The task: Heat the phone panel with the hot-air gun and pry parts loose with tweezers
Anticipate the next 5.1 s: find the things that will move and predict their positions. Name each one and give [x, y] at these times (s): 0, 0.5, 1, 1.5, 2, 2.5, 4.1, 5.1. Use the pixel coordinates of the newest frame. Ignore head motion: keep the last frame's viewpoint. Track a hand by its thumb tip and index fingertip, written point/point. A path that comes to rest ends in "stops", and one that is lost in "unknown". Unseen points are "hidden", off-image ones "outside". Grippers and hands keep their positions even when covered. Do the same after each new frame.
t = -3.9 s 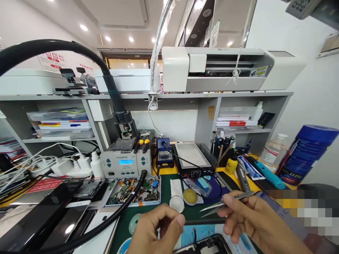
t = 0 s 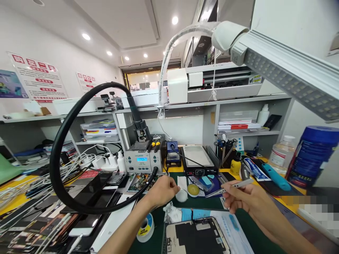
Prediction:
metal tweezers: [229, 188] [231, 189] [230, 189] [230, 189] [230, 189] [230, 190] [236, 184] [231, 189]
small round white container: [182, 195] [182, 195] [182, 195] [183, 193] [173, 175] [158, 170] [180, 197] [180, 197]
left hand: [183, 189]/[178, 187] [184, 187]/[179, 184] [183, 192]/[180, 188] [184, 195]/[180, 187] [176, 179]/[173, 173] [162, 171]/[158, 167] [138, 111]/[133, 109] [134, 105]/[129, 103]

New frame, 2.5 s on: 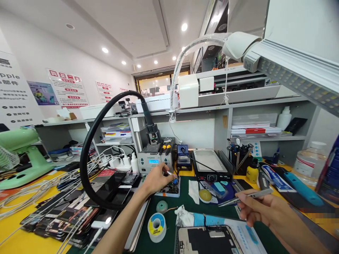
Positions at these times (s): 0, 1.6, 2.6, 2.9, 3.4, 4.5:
metal tweezers: [245, 198] [252, 192] [247, 197] [248, 198] [249, 197] [242, 219]
hot-air gun with black hose: [147, 116] [146, 115] [142, 114] [140, 113] [140, 115] [181, 165]
small round white container: [169, 173] [192, 201] stops
left hand: [173, 174]/[170, 170] [151, 115]/[146, 113] [148, 110]/[143, 108] [145, 106]/[139, 103] [143, 108]/[143, 111] [194, 170]/[194, 160]
right hand: [239, 191]/[238, 207] [242, 184]/[244, 199] [239, 194]/[241, 209] [238, 193]/[237, 204] [240, 191]/[237, 198] [239, 219]/[237, 221]

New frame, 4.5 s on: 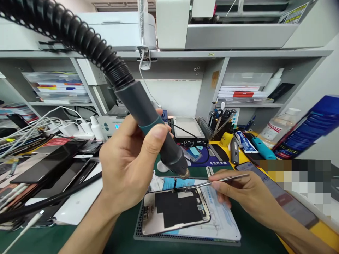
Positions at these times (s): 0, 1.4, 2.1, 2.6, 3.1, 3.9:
left hand: [162, 128]/[165, 114] [171, 133]/[174, 121] [171, 133]/[172, 120] [171, 135]/[174, 122] stops

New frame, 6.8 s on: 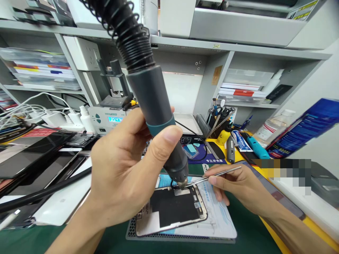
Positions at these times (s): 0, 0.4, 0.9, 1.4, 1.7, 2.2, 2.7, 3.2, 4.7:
hot-air gun with black hose: [160, 125] [161, 125] [161, 125] [167, 130] [169, 130] [170, 131] [172, 132] [171, 131] [174, 133]
left hand: [176, 130]/[179, 114] [174, 134]/[177, 115] [175, 132]/[178, 119] [180, 135]/[183, 117] [183, 139]/[184, 118] [186, 142]/[189, 117] [186, 144]/[189, 118] [185, 144]/[187, 117] [186, 142]/[189, 121]

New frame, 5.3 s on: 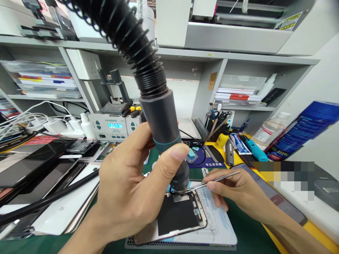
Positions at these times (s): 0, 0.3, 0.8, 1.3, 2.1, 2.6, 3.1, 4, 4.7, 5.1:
hot-air gun with black hose: [167, 140] [168, 141] [171, 143] [170, 143] [172, 145] [170, 144] [174, 146] [173, 146] [170, 144] [173, 147]
left hand: [179, 149]/[182, 129] [181, 150]/[182, 128] [185, 152]/[186, 131] [183, 153]/[184, 129] [182, 157]/[185, 130] [180, 155]/[181, 127] [186, 155]/[191, 130] [185, 154]/[188, 131] [181, 155]/[185, 131] [186, 158]/[190, 134]

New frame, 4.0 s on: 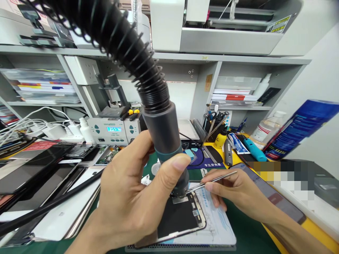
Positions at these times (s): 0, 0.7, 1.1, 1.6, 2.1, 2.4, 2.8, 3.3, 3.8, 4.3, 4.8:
hot-air gun with black hose: [168, 150] [165, 148] [169, 151] [167, 150] [169, 151] [168, 151] [168, 151] [173, 153] [170, 152] [175, 155] [173, 154]
left hand: [180, 157]/[182, 135] [176, 158]/[179, 134] [181, 160]/[184, 137] [179, 160]/[183, 134] [179, 161]/[183, 136] [179, 159]/[185, 135] [181, 158]/[184, 133] [183, 162]/[189, 137] [183, 162]/[189, 136] [186, 164]/[193, 139] [183, 166]/[190, 136]

